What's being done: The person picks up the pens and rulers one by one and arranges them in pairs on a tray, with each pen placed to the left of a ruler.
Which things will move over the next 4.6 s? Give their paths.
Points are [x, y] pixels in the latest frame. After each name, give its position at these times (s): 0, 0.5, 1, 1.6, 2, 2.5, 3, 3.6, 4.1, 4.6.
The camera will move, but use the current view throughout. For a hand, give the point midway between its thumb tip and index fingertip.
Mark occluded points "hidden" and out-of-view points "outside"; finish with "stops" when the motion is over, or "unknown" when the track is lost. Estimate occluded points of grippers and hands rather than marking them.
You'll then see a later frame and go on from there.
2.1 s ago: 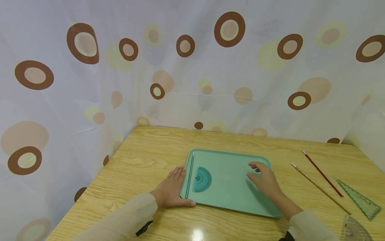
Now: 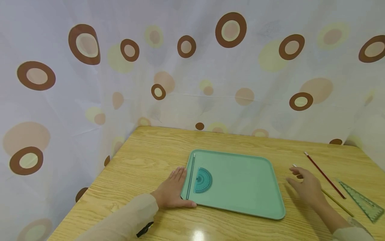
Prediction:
yellow pencil: [322, 190] [322, 190] [322, 190] [322, 190] [322, 190] [319, 188] [317, 188] [316, 188] [316, 187] [314, 186]
right hand: [289, 172] [299, 172] [307, 173] [314, 173] [314, 175] [317, 179] [316, 181] [312, 179] stops

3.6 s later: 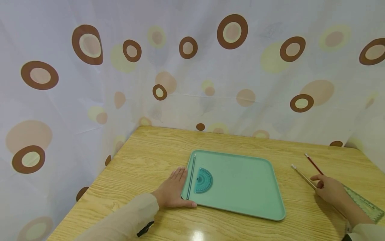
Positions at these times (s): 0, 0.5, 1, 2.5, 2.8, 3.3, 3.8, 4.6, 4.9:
yellow pencil: [316, 189] [317, 187] [315, 186] [306, 183] [303, 182] [299, 181] [294, 180] [284, 178] [281, 177]
right hand: [313, 180] [313, 179] [312, 179] [303, 174] [302, 173] [299, 171] [294, 172] [284, 170] [281, 170]

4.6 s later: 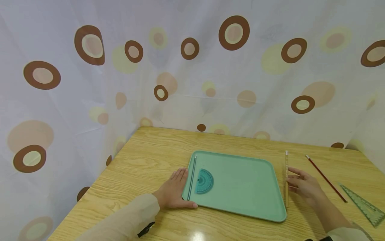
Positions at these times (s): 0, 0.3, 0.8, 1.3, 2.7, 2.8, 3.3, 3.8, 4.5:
yellow pencil: [286, 179] [283, 178] [278, 178] [272, 178] [259, 178] [258, 179] [253, 179] [244, 179] [237, 178]
right hand: [285, 172] [282, 171] [275, 169] [270, 170] [260, 171] [259, 171] [254, 171] [246, 171] [240, 170]

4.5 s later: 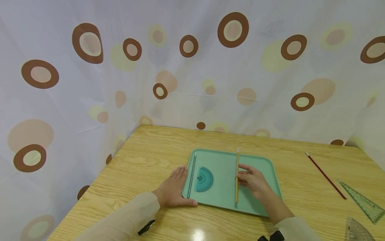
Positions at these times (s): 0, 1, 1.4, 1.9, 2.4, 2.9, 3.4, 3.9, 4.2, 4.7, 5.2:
yellow pencil: [237, 176] [228, 177] [224, 178] [221, 178] [220, 178] [219, 179] stops
right hand: [240, 168] [232, 169] [228, 171] [224, 172] [225, 172] [225, 173] [224, 173] [223, 172] [223, 172] [223, 168] [224, 168]

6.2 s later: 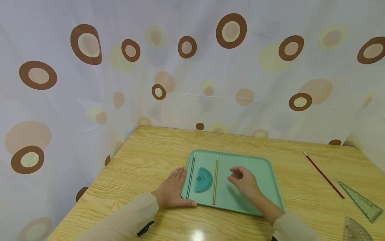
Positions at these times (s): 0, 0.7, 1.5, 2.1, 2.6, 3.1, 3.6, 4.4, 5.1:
right hand: [232, 173] [239, 173] [248, 175] [254, 176] [259, 177] [266, 180] [271, 180] [282, 184] [295, 188]

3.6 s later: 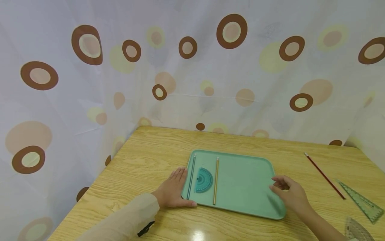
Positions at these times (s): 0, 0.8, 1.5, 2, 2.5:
right hand: [272, 181] [282, 185] [295, 189] [304, 192] [309, 194]

